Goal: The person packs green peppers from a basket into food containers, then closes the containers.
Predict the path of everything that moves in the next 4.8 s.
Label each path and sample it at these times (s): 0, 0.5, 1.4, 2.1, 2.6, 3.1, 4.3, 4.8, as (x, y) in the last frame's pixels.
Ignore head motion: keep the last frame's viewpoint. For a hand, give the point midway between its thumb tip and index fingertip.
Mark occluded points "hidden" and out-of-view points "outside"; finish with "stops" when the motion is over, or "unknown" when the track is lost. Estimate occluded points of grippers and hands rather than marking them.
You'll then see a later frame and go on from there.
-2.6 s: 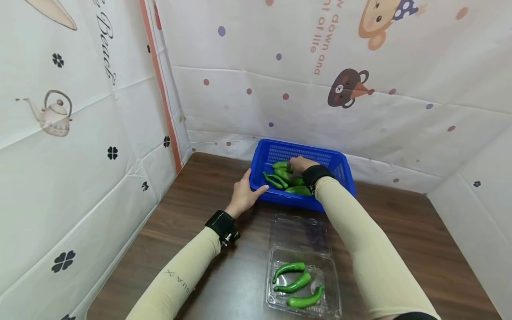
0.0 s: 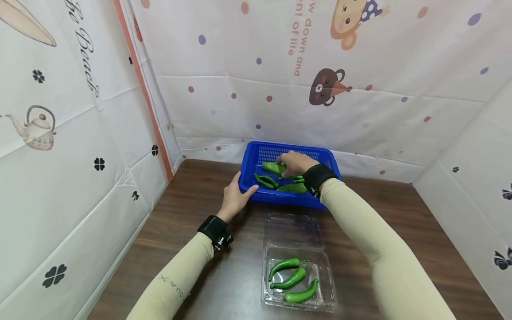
large green pepper: (276, 168) (277, 167) (289, 179) (296, 192) (298, 206) (300, 218) (304, 247) (301, 252)
left hand: (249, 178) (247, 179) (252, 189) (260, 207) (269, 230) (274, 251) (276, 274) (276, 273)
right hand: (280, 171) (283, 173) (295, 184) (302, 197) (305, 211) (307, 223) (310, 252) (308, 256)

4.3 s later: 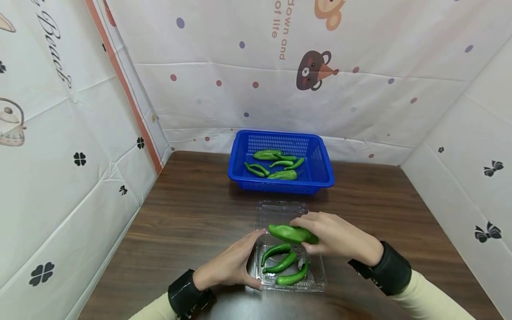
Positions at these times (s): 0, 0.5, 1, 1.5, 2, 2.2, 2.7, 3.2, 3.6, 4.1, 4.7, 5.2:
large green pepper: (293, 234) (290, 238) (287, 245) (282, 250) (280, 252) (279, 252) (279, 256) stops
right hand: (299, 238) (297, 242) (293, 249) (290, 253) (288, 254) (287, 255) (287, 257) stops

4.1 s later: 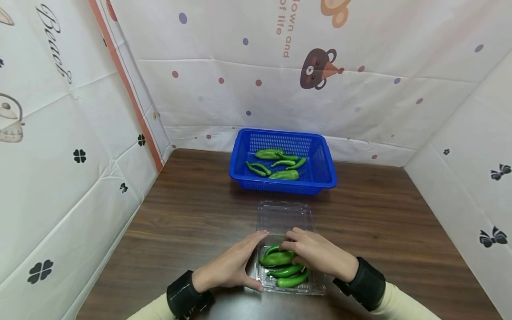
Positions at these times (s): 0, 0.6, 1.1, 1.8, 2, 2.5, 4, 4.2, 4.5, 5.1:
right hand: (289, 261) (290, 261) (290, 262) (290, 262) (290, 261) (291, 253) (277, 177) (273, 171) (270, 163) (267, 156)

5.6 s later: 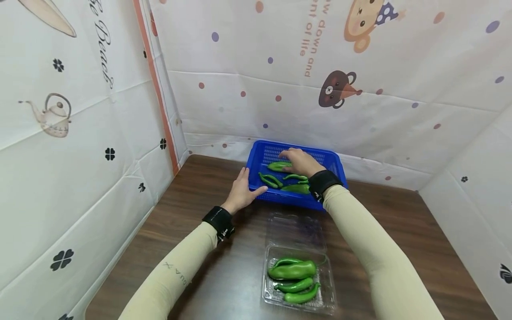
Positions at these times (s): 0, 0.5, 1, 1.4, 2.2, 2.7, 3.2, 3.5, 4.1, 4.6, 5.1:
large green pepper: (279, 166) (279, 166) (277, 166) (277, 166) (276, 168) (276, 169) (276, 160) (279, 154) (283, 157) (287, 166) (294, 178)
right hand: (282, 165) (281, 164) (283, 166) (283, 167) (282, 170) (282, 170) (283, 163) (285, 157) (289, 162) (292, 170) (298, 182)

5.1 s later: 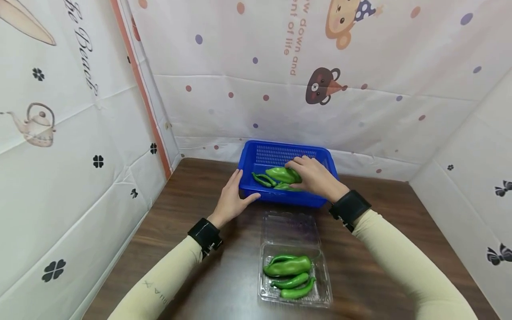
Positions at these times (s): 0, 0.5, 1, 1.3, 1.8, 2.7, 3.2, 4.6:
large green pepper: (284, 175) (290, 186) (293, 198) (294, 206) (295, 218) (295, 242) (290, 262) (287, 285)
left hand: (252, 182) (261, 199) (269, 215) (275, 230) (277, 251) (274, 269) (274, 269) unknown
right hand: (288, 179) (294, 191) (299, 203) (299, 211) (301, 226) (302, 249) (297, 270) (293, 290)

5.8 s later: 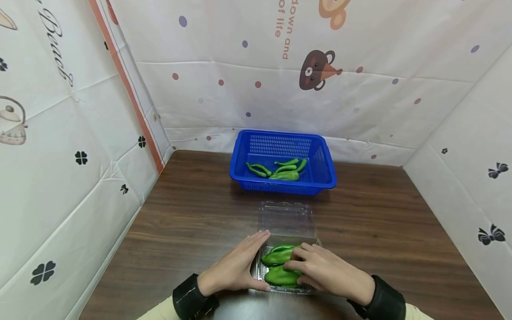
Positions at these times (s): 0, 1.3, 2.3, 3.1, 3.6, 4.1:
left hand: (273, 262) (260, 201) (243, 170) stops
right hand: (293, 281) (293, 280) (291, 220) (291, 168) (291, 160) (291, 159)

